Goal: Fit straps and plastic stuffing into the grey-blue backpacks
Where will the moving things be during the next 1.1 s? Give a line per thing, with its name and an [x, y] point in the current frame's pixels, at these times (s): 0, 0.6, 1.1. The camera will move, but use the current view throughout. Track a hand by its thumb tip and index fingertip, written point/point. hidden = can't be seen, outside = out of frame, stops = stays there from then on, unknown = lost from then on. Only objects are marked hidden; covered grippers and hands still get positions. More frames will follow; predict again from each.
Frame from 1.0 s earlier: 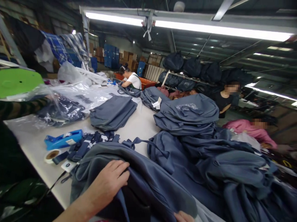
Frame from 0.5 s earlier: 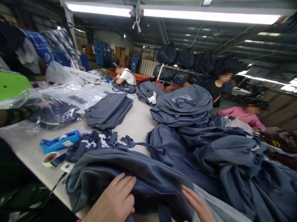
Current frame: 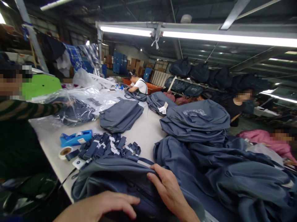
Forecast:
left hand: [113, 215]/[132, 204] [132, 193]/[134, 193] [73, 179]/[74, 185]
right hand: [149, 172]/[148, 175] [150, 178]/[149, 177] [159, 177]/[157, 175]

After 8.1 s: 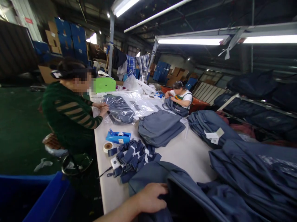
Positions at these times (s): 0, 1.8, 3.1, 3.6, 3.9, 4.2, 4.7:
grey-blue backpack: [174, 194] [226, 204] [163, 183] [178, 191] [185, 194] [187, 198] [188, 202]
bundled navy strap with clips: hidden [191, 183] [122, 160] [129, 186] [131, 185] hidden hidden
left hand: [165, 207]/[176, 205] [189, 167]/[190, 169] [127, 151]/[124, 159] [143, 171]/[139, 176] [146, 172]/[141, 176] [146, 174]/[141, 179] [146, 180]/[144, 182]

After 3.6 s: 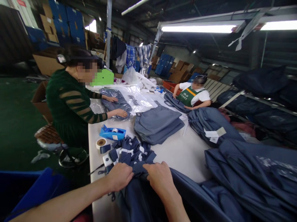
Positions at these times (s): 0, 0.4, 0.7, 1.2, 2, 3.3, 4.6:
grey-blue backpack: [167, 197] [175, 202] [176, 205] [177, 209] [175, 209] [174, 208] [177, 210]
bundled navy strap with clips: [116, 188] [118, 187] hidden hidden [110, 197] [116, 200] [110, 209]
left hand: [132, 172]/[128, 177] [136, 173]/[130, 176] [135, 176]/[130, 180] [135, 182]/[133, 184] [134, 180]/[132, 187] [133, 186]/[136, 189] [132, 197]/[134, 202]
right hand: [150, 174]/[145, 171] [143, 175]/[142, 174] [142, 179]/[142, 179] [143, 182]/[142, 180] [144, 183]/[141, 177] [142, 185]/[140, 181] [136, 190]/[136, 192]

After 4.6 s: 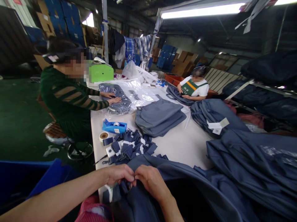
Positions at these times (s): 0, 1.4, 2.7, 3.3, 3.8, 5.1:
grey-blue backpack: [174, 192] [180, 186] [169, 182] [172, 185] [173, 191] [175, 188]
bundled navy strap with clips: [113, 192] [121, 180] [140, 150] [142, 150] [141, 159] [141, 158]
left hand: [133, 182]/[134, 186] [141, 167]/[139, 163] [140, 146]/[141, 149] [142, 150]/[142, 153] [139, 174]/[140, 175] [141, 178]/[143, 181]
right hand: [137, 176]/[136, 178] [141, 162]/[136, 153] [143, 152]/[141, 153] [143, 155]/[142, 157] [145, 157]/[144, 159] [143, 154]/[146, 154]

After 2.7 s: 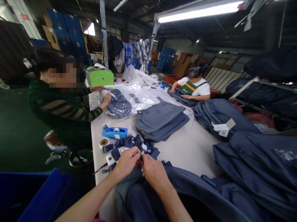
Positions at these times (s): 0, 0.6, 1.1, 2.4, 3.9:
grey-blue backpack: [174, 197] [177, 200] [179, 207] [182, 203] outside
bundled navy strap with clips: [141, 159] [143, 159] [142, 169] [143, 166] hidden
left hand: [140, 155]/[141, 158] [142, 159]/[143, 162] [140, 186]/[142, 187] [143, 191]/[144, 195] outside
right hand: [144, 161]/[142, 162] [144, 164]/[144, 166] [147, 167]/[146, 168] [144, 163]/[148, 162] outside

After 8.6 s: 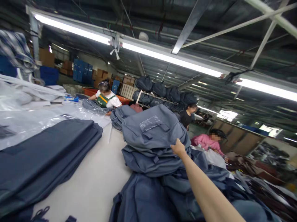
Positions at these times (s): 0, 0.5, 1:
right hand: [168, 142]/[171, 140] outside outside

